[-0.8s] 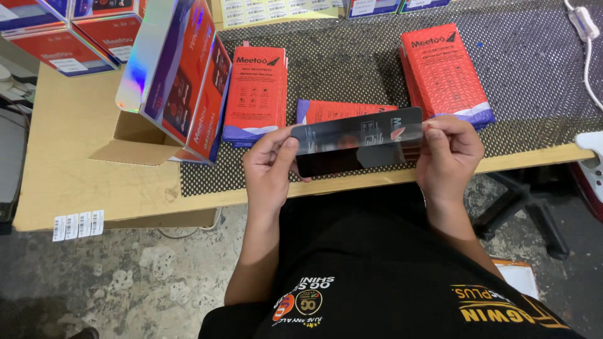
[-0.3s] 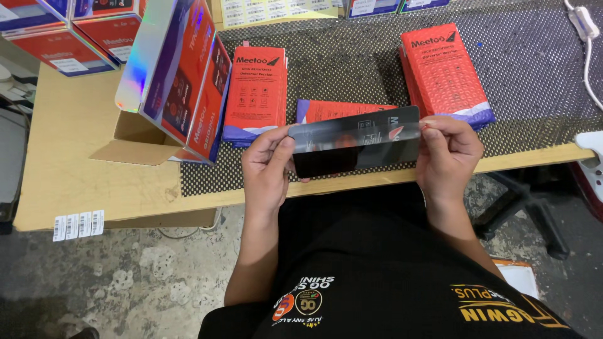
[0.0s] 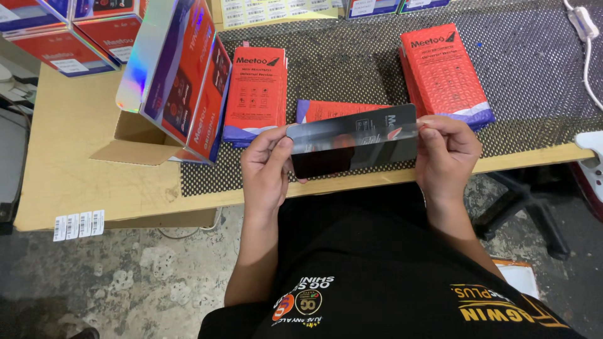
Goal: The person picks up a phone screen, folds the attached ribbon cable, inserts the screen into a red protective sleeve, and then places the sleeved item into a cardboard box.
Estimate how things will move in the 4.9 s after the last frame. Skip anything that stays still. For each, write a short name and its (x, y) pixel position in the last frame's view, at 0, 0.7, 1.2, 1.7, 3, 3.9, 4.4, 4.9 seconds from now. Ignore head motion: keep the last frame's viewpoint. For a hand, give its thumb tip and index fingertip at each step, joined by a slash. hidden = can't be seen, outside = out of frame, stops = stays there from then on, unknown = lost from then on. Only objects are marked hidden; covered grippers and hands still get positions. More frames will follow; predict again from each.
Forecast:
black phone screen with printed Meetoo film: (352, 141) (357, 138) (359, 142) (360, 147) (345, 126) (334, 116) (328, 107) (376, 91)
left hand: (286, 141)/(292, 128) (288, 139)/(291, 128) (288, 138)/(295, 128) (291, 139)/(299, 130) (279, 135)/(283, 124) (267, 137)/(268, 123) (260, 137)/(260, 123) (342, 150)/(324, 125)
right hand: (426, 127)/(430, 124) (442, 132)/(441, 132) (441, 146)/(438, 149) (446, 156)/(440, 156) (391, 201)/(390, 140) (391, 205)/(391, 121) (393, 185)/(379, 153) (377, 143)/(362, 127)

